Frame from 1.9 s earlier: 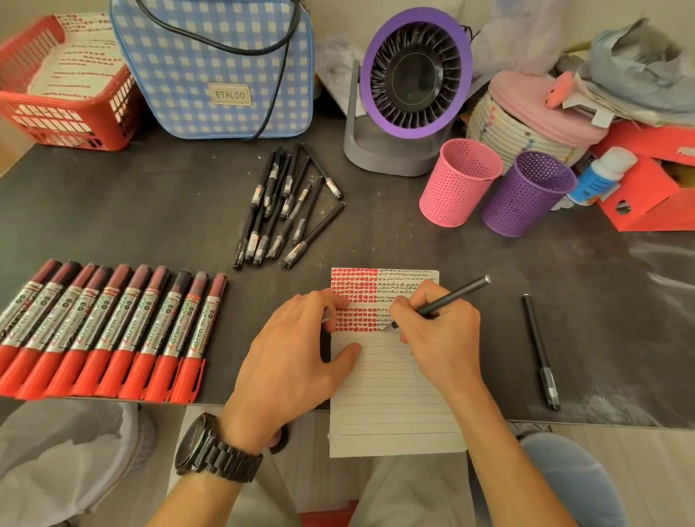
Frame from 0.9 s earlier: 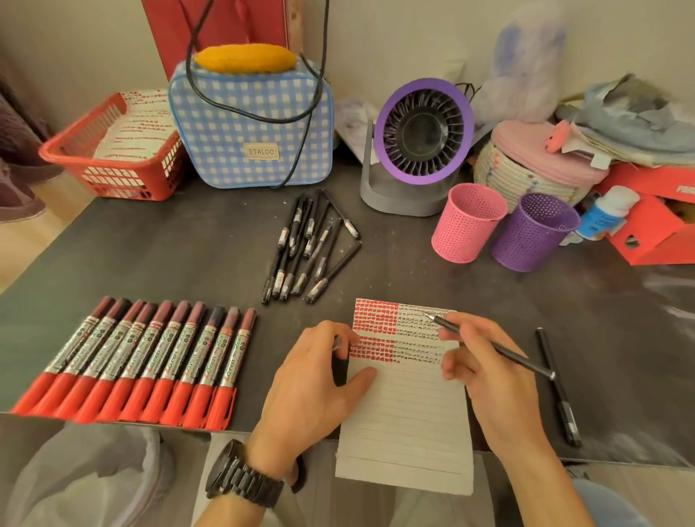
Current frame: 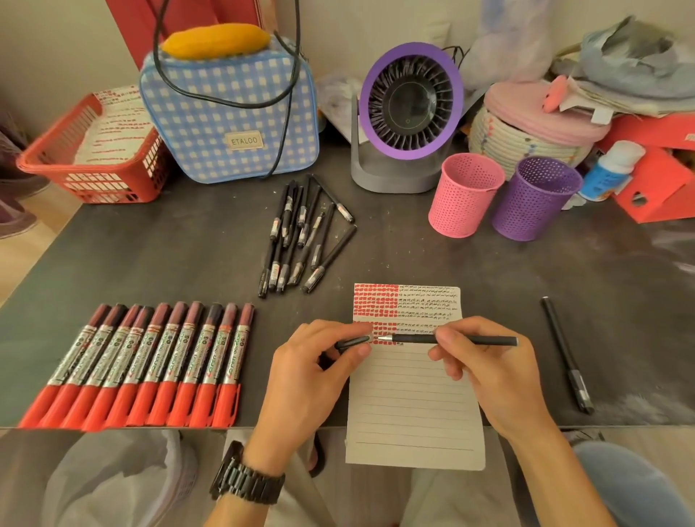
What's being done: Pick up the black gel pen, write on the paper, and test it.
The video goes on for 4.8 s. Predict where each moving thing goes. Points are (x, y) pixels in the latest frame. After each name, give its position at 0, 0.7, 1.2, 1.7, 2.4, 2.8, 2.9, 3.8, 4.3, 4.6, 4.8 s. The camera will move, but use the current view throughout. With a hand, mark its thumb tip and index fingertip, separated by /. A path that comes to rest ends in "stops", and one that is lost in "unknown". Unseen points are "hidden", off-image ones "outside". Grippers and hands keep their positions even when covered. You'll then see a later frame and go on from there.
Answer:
black gel pen: (447, 339) (416, 350) (422, 351) (555, 318) (589, 355) (579, 353) stops
black gel pen: (279, 213) (279, 213) (279, 213) (279, 213) (279, 213) (279, 213) (279, 213) (279, 213) (279, 213) (278, 204) (268, 202)
left hand: (366, 347)/(370, 325) (379, 360)/(385, 336) (390, 363)/(396, 335) (380, 358)/(372, 311) (381, 362)/(369, 320) (382, 361)/(369, 317) (381, 361)/(369, 317) (372, 345)/(367, 306) (278, 219)/(267, 234) (262, 218)/(257, 229) (251, 213)/(252, 223)
right hand: (437, 329)/(434, 337) (403, 344)/(404, 345) (391, 355)/(394, 342) (533, 320)/(517, 317) (579, 357)/(588, 349) (577, 349)/(577, 341) (576, 348)/(577, 340) (419, 341)/(423, 315) (415, 348)/(419, 313) stops

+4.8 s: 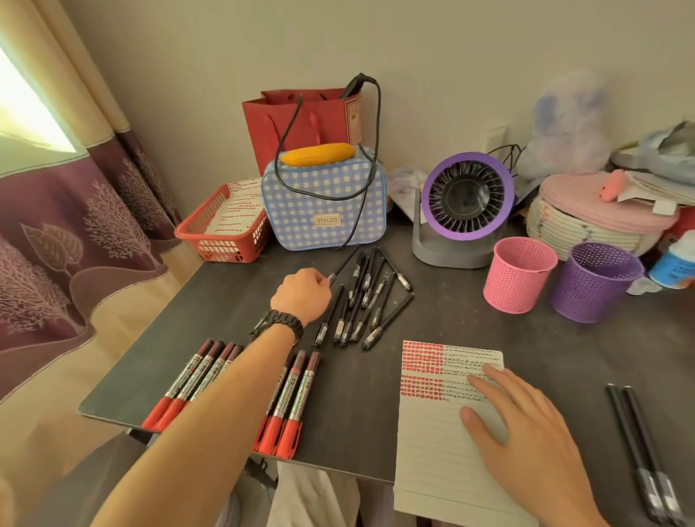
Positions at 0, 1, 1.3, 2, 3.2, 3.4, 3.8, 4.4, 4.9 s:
black gel pen: (340, 269) (487, 439) (486, 444) (519, 381) (513, 394) (513, 393) (519, 392) (518, 385) (497, 388)
left hand: (325, 278)/(325, 285) (438, 439)/(441, 436) (460, 450)/(414, 474) (438, 430)/(420, 377) (439, 436)/(420, 377) (440, 437)/(421, 378) (441, 438)/(422, 377) (406, 393)/(412, 403) (418, 403)/(418, 388)
right hand: (462, 415)/(468, 379) (481, 425)/(459, 427) (472, 430)/(452, 440) (479, 359)/(475, 370) (471, 384)/(482, 407) (471, 383)/(483, 406) (478, 374)/(489, 403) (508, 375)/(477, 372) (486, 386)/(477, 385)

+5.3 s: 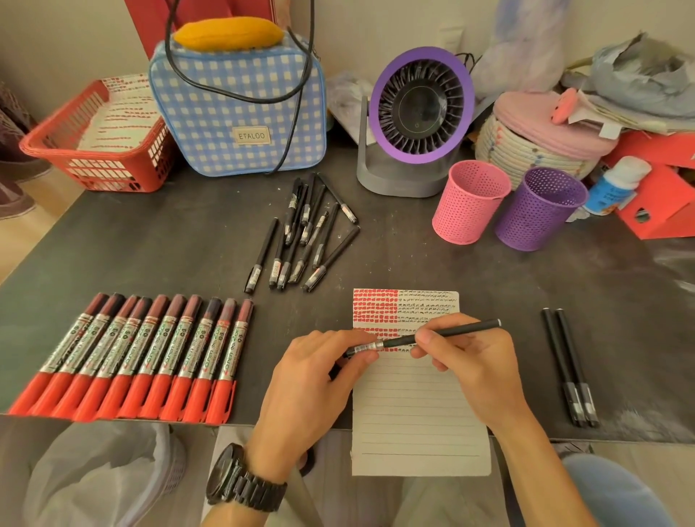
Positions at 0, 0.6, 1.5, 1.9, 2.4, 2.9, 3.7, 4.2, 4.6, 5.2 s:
black gel pen: (429, 336) (418, 342) (578, 337) (622, 384) (601, 373) (595, 364) (592, 369) stops
black gel pen: (262, 256) (262, 256) (262, 256) (262, 256) (262, 256) (262, 256) (262, 256) (262, 256) (262, 256) (234, 226)
left hand: (372, 352)/(373, 335) (373, 357)/(379, 334) (395, 371)/(383, 318) (396, 373)/(380, 322) (395, 375)/(378, 324) (395, 375)/(380, 322) (390, 368)/(374, 317) (389, 366)/(374, 316) (302, 277)/(296, 262) (226, 235)/(216, 241)
right hand: (422, 329)/(413, 333) (400, 340)/(396, 346) (632, 304)/(592, 328) (597, 335)/(627, 364) (581, 319)/(594, 332) (586, 336)/(589, 332) (588, 326)/(593, 334) (428, 358)/(434, 329) stops

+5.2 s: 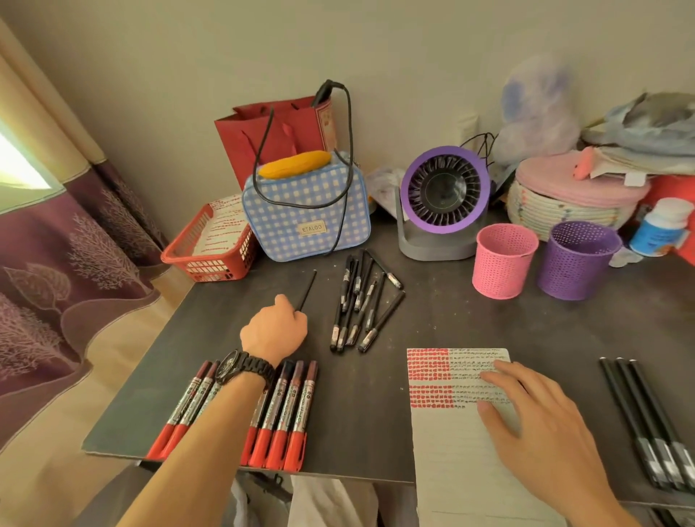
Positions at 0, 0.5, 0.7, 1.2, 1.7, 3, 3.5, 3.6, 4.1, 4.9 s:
black gel pen: (301, 302) (445, 373) (494, 443) (491, 454) (545, 375) (517, 376) (517, 376) (518, 377) (541, 366) (510, 372)
left hand: (295, 310)/(287, 316) (419, 383)/(427, 375) (457, 445)/(461, 437) (460, 464)/(430, 486) (468, 431)/(439, 389) (472, 426)/(429, 391) (472, 426)/(430, 391) (473, 426)/(430, 391) (422, 377)/(429, 382) (436, 385)/(439, 367)
right hand: (481, 413)/(482, 383) (501, 404)/(492, 381) (508, 439)/(480, 431) (472, 435)/(458, 451) (509, 355)/(507, 373) (480, 366)/(491, 390) (483, 366)/(493, 391) (483, 366)/(494, 391) (529, 355)/(505, 363) (501, 365)/(495, 366)

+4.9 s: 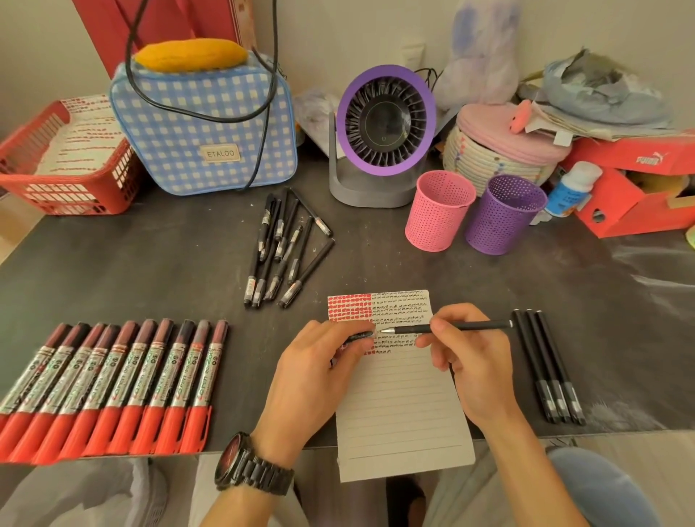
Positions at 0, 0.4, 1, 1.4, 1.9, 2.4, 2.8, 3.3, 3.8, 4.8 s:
black gel pen: (446, 327) (430, 331) (416, 336) (419, 331) (490, 306) (607, 341) (579, 366) (573, 364) (578, 369) (578, 369)
left hand: (367, 342)/(371, 322) (371, 346)/(375, 326) (374, 349)/(377, 328) (377, 350)/(379, 327) (384, 356)/(374, 310) (385, 361)/(374, 321) (385, 365)/(374, 324) (383, 364)/(372, 327) (379, 364)/(366, 325) (377, 350)/(369, 319)
right hand: (437, 320)/(429, 321) (424, 324)/(417, 327) (404, 332)/(399, 335) (392, 333)/(390, 329) (482, 307)/(470, 302) (590, 347)/(614, 324) (568, 366)/(574, 347) (570, 363)/(565, 348) (570, 346)/(570, 342) (408, 355)/(406, 327)

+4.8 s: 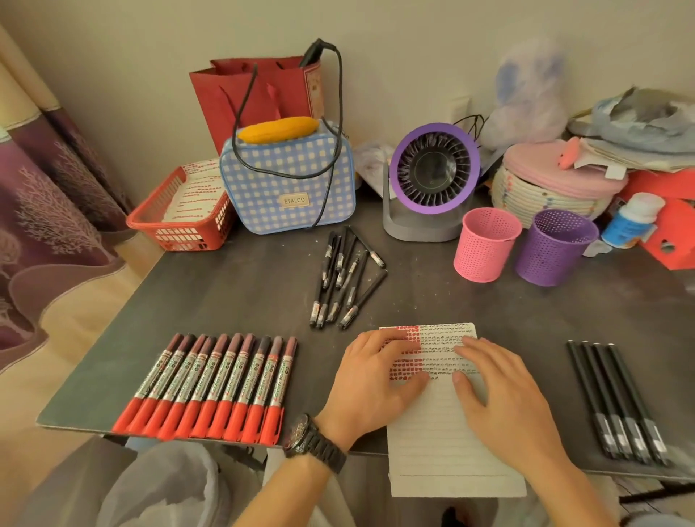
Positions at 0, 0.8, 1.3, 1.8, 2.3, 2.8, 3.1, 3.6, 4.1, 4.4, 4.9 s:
black gel pen: (317, 299) (303, 285) (401, 289) (491, 411) (509, 427) (513, 364) (490, 327) (485, 333) stops
left hand: (425, 370)/(418, 342) (300, 292)/(288, 291) (381, 310)/(389, 309) (472, 424)/(443, 431) (488, 445)/(439, 459) (438, 379)/(414, 339) (439, 373)/(414, 333) (437, 374)/(411, 344) (437, 373)/(410, 340) (437, 372)/(412, 339) (437, 374)/(407, 353)
right hand: (456, 379)/(454, 352) (454, 375)/(453, 350) (462, 363)/(461, 343) (497, 396)/(491, 406) (490, 405)/(476, 432) (474, 337)/(470, 351) (451, 309)/(462, 333) (454, 324)/(462, 342) stops

